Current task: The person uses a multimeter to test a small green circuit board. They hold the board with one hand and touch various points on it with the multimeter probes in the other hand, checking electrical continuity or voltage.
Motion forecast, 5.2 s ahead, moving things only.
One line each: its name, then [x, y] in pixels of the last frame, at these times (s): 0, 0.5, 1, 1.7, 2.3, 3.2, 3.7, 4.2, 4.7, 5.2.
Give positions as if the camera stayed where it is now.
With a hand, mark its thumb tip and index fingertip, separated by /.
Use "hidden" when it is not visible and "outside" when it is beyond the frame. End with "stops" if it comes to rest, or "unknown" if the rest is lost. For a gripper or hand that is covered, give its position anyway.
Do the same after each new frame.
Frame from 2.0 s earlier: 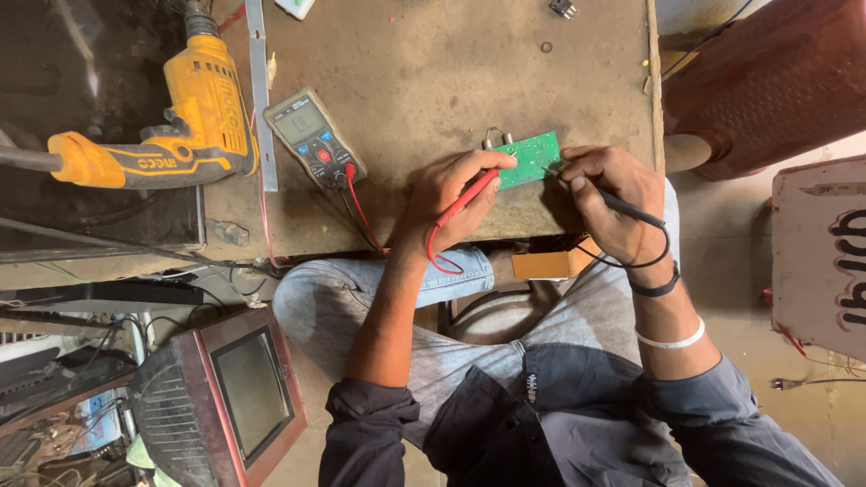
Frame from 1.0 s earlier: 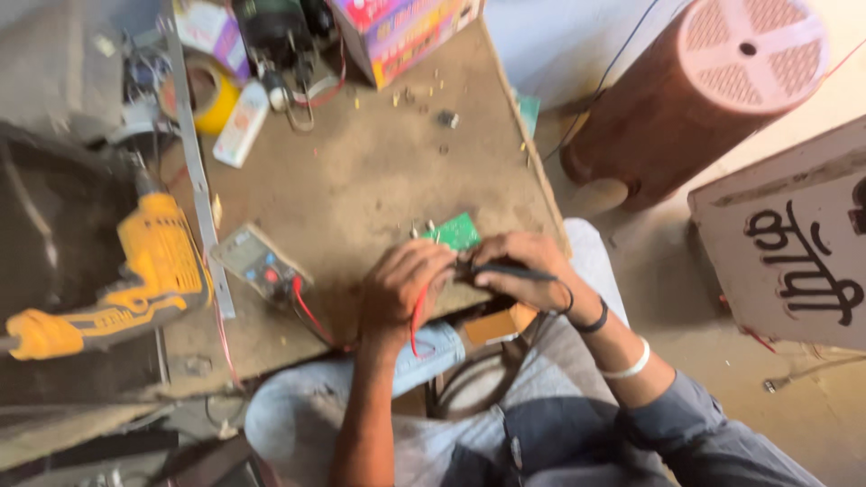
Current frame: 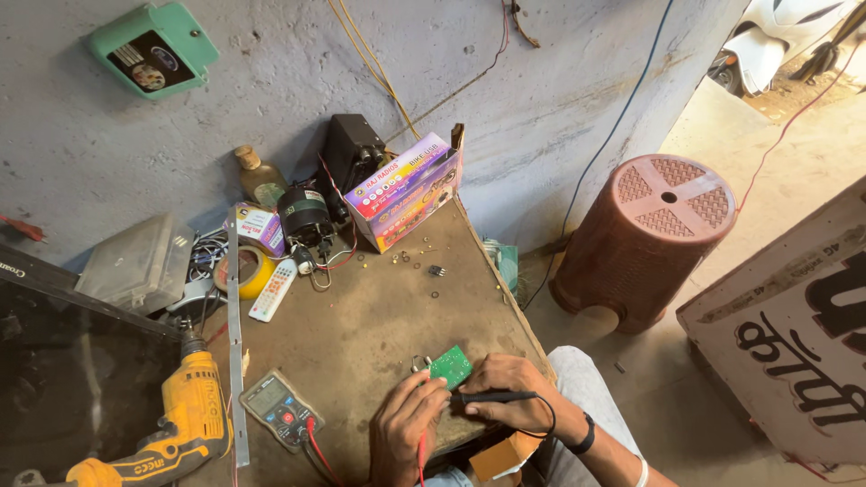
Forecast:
red multimeter probe: [422, 444] [416, 403] [436, 412] [429, 411] [395, 376] [411, 371] [415, 399] [412, 397] [418, 384] [411, 380]
black multimeter probe: [495, 396] [507, 392] [501, 405] [500, 401] [519, 358] [500, 366] [505, 395] [509, 398] [499, 376] [493, 370]
left hand: [437, 400]/[442, 390] [411, 424]/[411, 363] [425, 434]/[430, 361] [445, 409]/[438, 398] [412, 367]/[413, 357] [424, 361]/[422, 350] [433, 389]/[429, 373] [430, 389]/[425, 373] [436, 371]/[432, 357] [427, 368]/[421, 352]
right hand: [472, 412]/[471, 397] [472, 379]/[459, 360] [466, 411]/[460, 394] [467, 395]/[469, 386] [525, 367]/[490, 340] [473, 365]/[476, 349] [487, 400]/[483, 382] [488, 401]/[485, 383] [481, 377]/[478, 361] [468, 366]/[468, 354]

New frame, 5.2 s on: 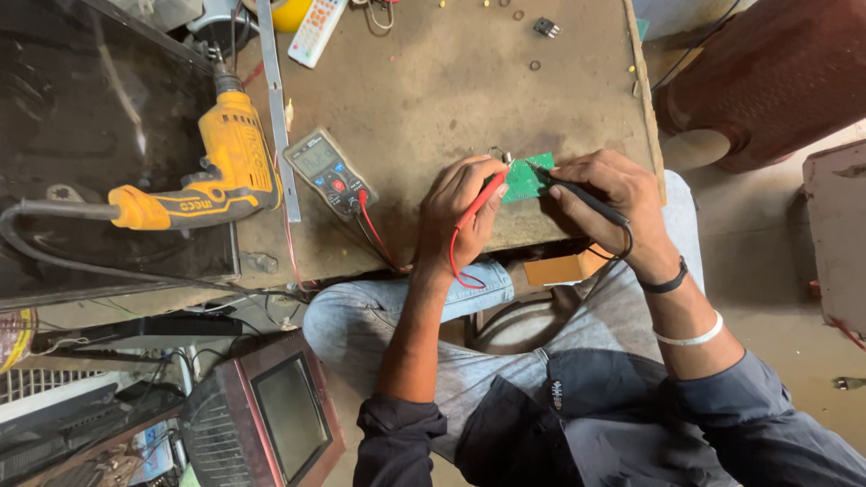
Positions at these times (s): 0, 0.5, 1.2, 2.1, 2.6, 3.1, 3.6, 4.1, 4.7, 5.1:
small green circuit board: [525, 177] [526, 181] [529, 189] [536, 208] [541, 175] [533, 173] [532, 174] stops
red multimeter probe: [482, 199] [483, 206] [483, 216] [477, 214] [495, 198] [488, 199] [488, 200] stops
black multimeter probe: [589, 200] [587, 206] [590, 211] [608, 232] [604, 197] [598, 198] [599, 200] [597, 199] [597, 199] [588, 209]
left hand: [504, 187]/[500, 167] [505, 194]/[504, 175] [500, 201]/[502, 186] [494, 215]/[490, 197] [507, 190]/[511, 172] [508, 188]/[510, 167] [506, 187]/[509, 166] [507, 188]/[506, 168] stops
right hand: [557, 192]/[560, 177] [556, 198]/[559, 180] [556, 209]/[552, 190] [580, 236]/[578, 217] [573, 198]/[572, 179] [561, 190]/[565, 173] [560, 192]/[564, 175] [563, 190]/[568, 177] [561, 191]/[567, 178] [557, 206]/[554, 188]

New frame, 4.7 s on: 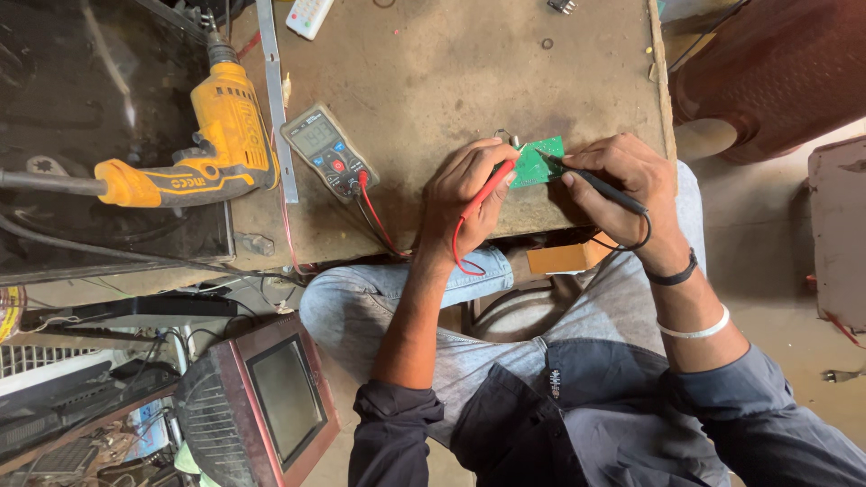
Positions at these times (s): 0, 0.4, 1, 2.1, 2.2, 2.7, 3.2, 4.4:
small green circuit board: [536, 162] [534, 164] [549, 176] [548, 193] stops
red multimeter probe: [489, 188] [487, 191] [497, 200] [489, 207] [489, 209] [491, 209] stops
black multimeter probe: [605, 189] [594, 200] [602, 206] [604, 225] stops
left hand: [510, 175]/[510, 156] [509, 177]/[509, 159] [517, 183]/[523, 167] [519, 198]/[513, 178] stops
right hand: [568, 179]/[574, 166] [562, 195]/[561, 176] [569, 208]/[566, 187] [574, 227]/[573, 205] stops

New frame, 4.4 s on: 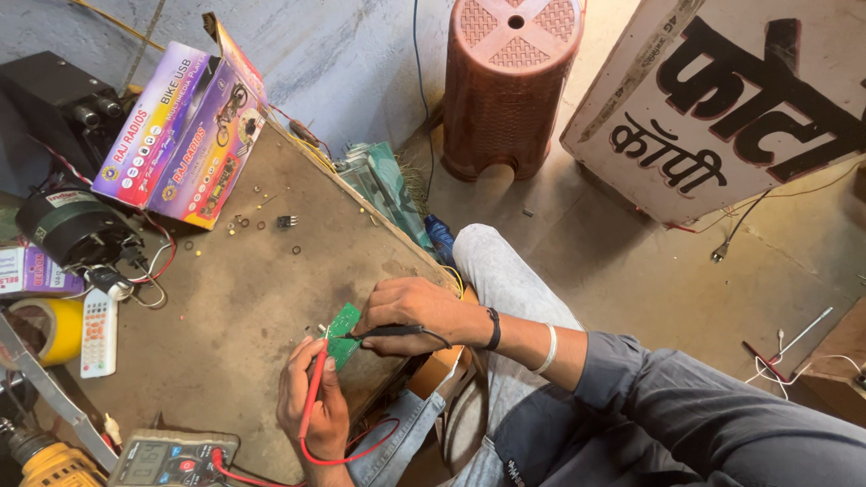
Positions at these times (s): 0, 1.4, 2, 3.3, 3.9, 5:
small green circuit board: [341, 337] [316, 332] stops
black multimeter probe: [390, 331] [374, 319] stops
left hand: [327, 357]/[316, 343] [308, 358]/[293, 344] stops
right hand: [371, 349]/[358, 336] [346, 332]/[337, 321] stops

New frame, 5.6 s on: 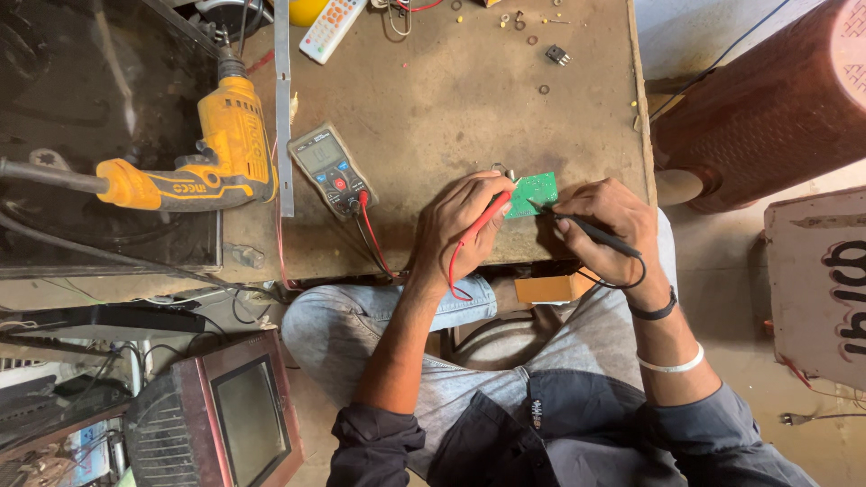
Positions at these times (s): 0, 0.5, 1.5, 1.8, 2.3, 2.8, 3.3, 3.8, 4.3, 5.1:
black multimeter probe: [599, 235] [611, 239] [585, 228] [567, 214] [568, 206] [597, 197] [580, 193] [598, 219] [591, 218] [597, 226]
right hand: [563, 222]/[563, 210] [573, 231]/[570, 220] [542, 228]/[542, 189] [538, 227]/[540, 196] [529, 239]/[543, 186] [553, 187]/[582, 167] [540, 214]/[556, 173] [566, 191]/[559, 167] [571, 202]/[569, 175] [556, 200]/[559, 186]

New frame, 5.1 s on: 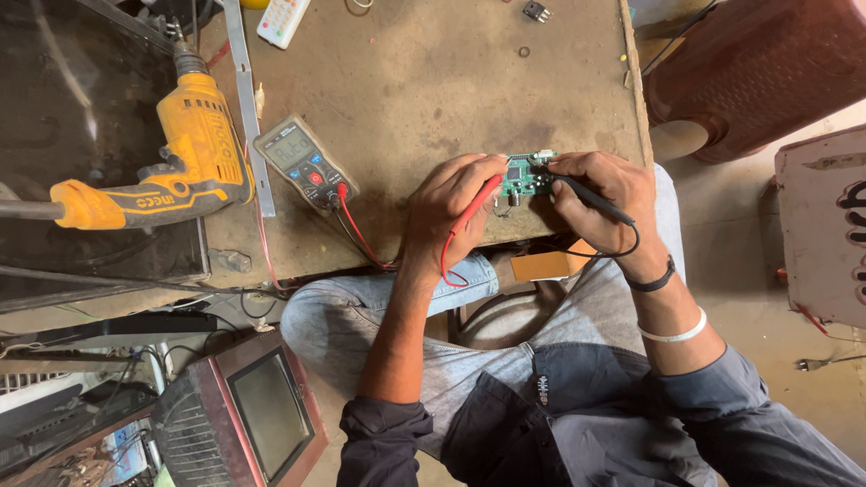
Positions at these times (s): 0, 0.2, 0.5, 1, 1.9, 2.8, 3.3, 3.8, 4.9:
small green circuit board: [526, 176] [526, 174] [523, 175] [523, 175] [522, 176] [520, 176] [514, 179] [510, 175] [509, 154]
red multimeter probe: [476, 203] [476, 203] [477, 201] [473, 201] [473, 200] [471, 195] [462, 196] [458, 192] [471, 202]
black multimeter probe: [595, 199] [595, 197] [595, 197] [590, 198] [592, 197] [594, 197] [607, 198] [556, 184] [559, 183]
left hand: [499, 185]/[500, 163] [496, 188]/[500, 165] [497, 190]/[503, 166] [490, 187]/[498, 162] [490, 187]/[497, 160] [492, 182]/[496, 157] [488, 178]/[488, 156] [484, 174]/[486, 156] [505, 194]/[505, 177]
right hand: [550, 174]/[552, 158] [549, 173]/[553, 157] [547, 170]/[551, 153] [549, 177]/[550, 162] [548, 178]/[552, 164] [550, 179]/[553, 162] [555, 171]/[556, 155] [524, 202]/[531, 158] [530, 203]/[544, 163]

